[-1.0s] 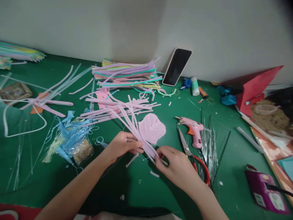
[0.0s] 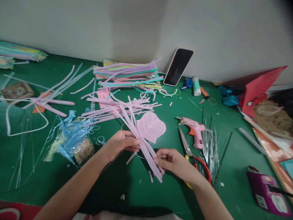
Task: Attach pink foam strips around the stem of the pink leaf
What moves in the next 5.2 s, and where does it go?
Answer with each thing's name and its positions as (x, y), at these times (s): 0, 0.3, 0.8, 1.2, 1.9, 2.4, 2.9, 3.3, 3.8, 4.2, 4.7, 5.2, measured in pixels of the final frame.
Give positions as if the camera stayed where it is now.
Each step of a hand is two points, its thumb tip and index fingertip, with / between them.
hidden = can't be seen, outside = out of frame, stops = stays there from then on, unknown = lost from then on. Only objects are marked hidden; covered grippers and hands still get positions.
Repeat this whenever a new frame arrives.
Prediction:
pink leaf with bunch of pink strips: (144, 134) (144, 133) (144, 133) (139, 128) (145, 135) stops
left hand: (142, 141)/(142, 141) (144, 142)/(143, 141) (144, 140)/(143, 141) (138, 133)/(136, 136) (142, 136)/(142, 144) (145, 143)/(144, 141) (145, 143)/(145, 139) (144, 141)/(143, 138) (144, 144)/(141, 145) (144, 142)/(140, 145) (144, 143)/(142, 140) (144, 143)/(141, 140)
right hand: (153, 163)/(155, 165) (155, 154)/(156, 161) (150, 152)/(156, 158) (160, 153)/(162, 158) (145, 153)/(142, 156) (144, 147)/(142, 136) (147, 139)/(145, 128) (147, 137)/(144, 132) (148, 137)/(145, 135) (144, 139)/(143, 131) (143, 144)/(144, 130) (145, 141)/(144, 136)

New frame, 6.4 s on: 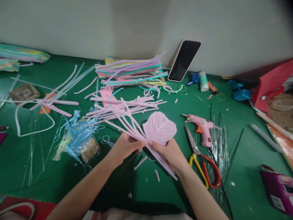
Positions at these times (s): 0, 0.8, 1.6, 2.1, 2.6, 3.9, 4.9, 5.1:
left hand: (146, 143)/(143, 144) (148, 144)/(144, 144) (146, 144)/(143, 147) (149, 145)/(147, 144) (148, 144)/(147, 144) (146, 138)/(144, 136) (147, 138)/(143, 137) (147, 139)/(142, 138)
right hand: (149, 140)/(148, 131) (149, 140)/(147, 133) (149, 139)/(146, 134) (151, 139)/(147, 132) (150, 142)/(147, 137) (153, 177)/(154, 175) (151, 169)/(170, 173) (151, 168)/(169, 172)

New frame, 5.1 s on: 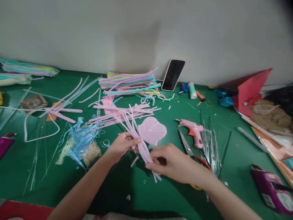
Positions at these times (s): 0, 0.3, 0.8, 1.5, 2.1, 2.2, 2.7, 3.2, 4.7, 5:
pink leaf with bunch of pink strips: (145, 135) (145, 134) (143, 129) (143, 132) (142, 128) (142, 127) (139, 125) (138, 124) (143, 131) (144, 133)
left hand: (144, 140)/(140, 140) (143, 141)/(141, 139) (142, 140)/(139, 140) (140, 136)/(139, 137) (141, 135)/(138, 135) (140, 134)/(137, 134) (138, 131)/(135, 132) (137, 130)/(134, 131) (142, 136)/(142, 136) (144, 139)/(142, 140)
right hand: (147, 166)/(163, 168) (144, 162)/(158, 163) (138, 151)/(148, 156) (146, 153)/(150, 158) (143, 141)/(144, 145) (144, 141)/(144, 146) (142, 143)/(145, 145) (145, 140)/(145, 139) (157, 142)/(152, 141) (148, 150)/(148, 150)

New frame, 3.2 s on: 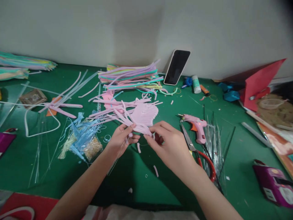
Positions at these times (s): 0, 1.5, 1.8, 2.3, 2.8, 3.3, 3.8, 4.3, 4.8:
pink leaf with bunch of pink strips: (140, 119) (145, 126) (146, 128) (143, 126) (144, 127) stops
left hand: (138, 125)/(135, 126) (144, 131)/(143, 131) (146, 134)/(144, 135) (143, 132)/(139, 137) (143, 132)/(140, 138) (143, 134)/(141, 141) (141, 133)/(139, 137) (143, 132)/(141, 138) (143, 133)/(142, 136)
right hand: (147, 135)/(147, 134) (160, 137)/(154, 137) (150, 145)/(150, 145) (158, 132)/(152, 139) (158, 151)/(155, 150) (156, 158)/(157, 152) (158, 154)/(159, 155) (161, 147)/(156, 143) (146, 147)/(150, 150)

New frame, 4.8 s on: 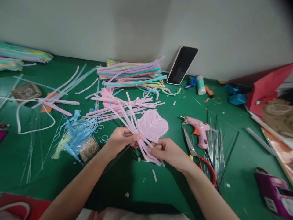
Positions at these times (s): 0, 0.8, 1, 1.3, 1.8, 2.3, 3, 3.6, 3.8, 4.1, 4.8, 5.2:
pink leaf with bunch of pink strips: (144, 131) (143, 130) (143, 129) (142, 128) (142, 128) (145, 132) (148, 136) (147, 132) (146, 132) (147, 133) (149, 135) (149, 135)
left hand: (143, 136)/(141, 138) (142, 136)/(140, 137) (142, 136)/(140, 137) (141, 135)/(139, 136) (141, 133)/(139, 136) (143, 137)/(141, 140) (145, 142)/(140, 146) (143, 138)/(141, 141) (144, 137)/(141, 140) (145, 138)/(142, 141) (146, 141)/(145, 144) (146, 141)/(144, 144)
right hand: (145, 152)/(149, 154) (145, 157)/(143, 154) (142, 157)/(139, 151) (143, 151)/(140, 151) (151, 161)/(142, 146) (149, 158)/(141, 153) (147, 164)/(141, 165) (158, 148)/(154, 155) (160, 152)/(157, 152) (156, 150)/(151, 146) (152, 160)/(152, 159) (156, 154)/(155, 153)

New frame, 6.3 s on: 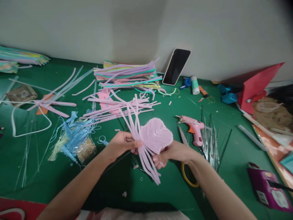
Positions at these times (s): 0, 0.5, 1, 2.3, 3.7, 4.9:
pink leaf with bunch of pink strips: (146, 137) (144, 133) (140, 121) (144, 123) (144, 126) (139, 123)
left hand: (144, 147)/(140, 147) (139, 136)/(137, 139) (138, 130)/(137, 131) (146, 134)/(146, 139) (146, 133)/(145, 136) (143, 131)/(140, 137)
right hand: (153, 162)/(153, 159) (161, 155)/(165, 157) (162, 138)/(144, 131) (156, 134)/(148, 131) (156, 131)/(149, 134) (161, 132)/(150, 132)

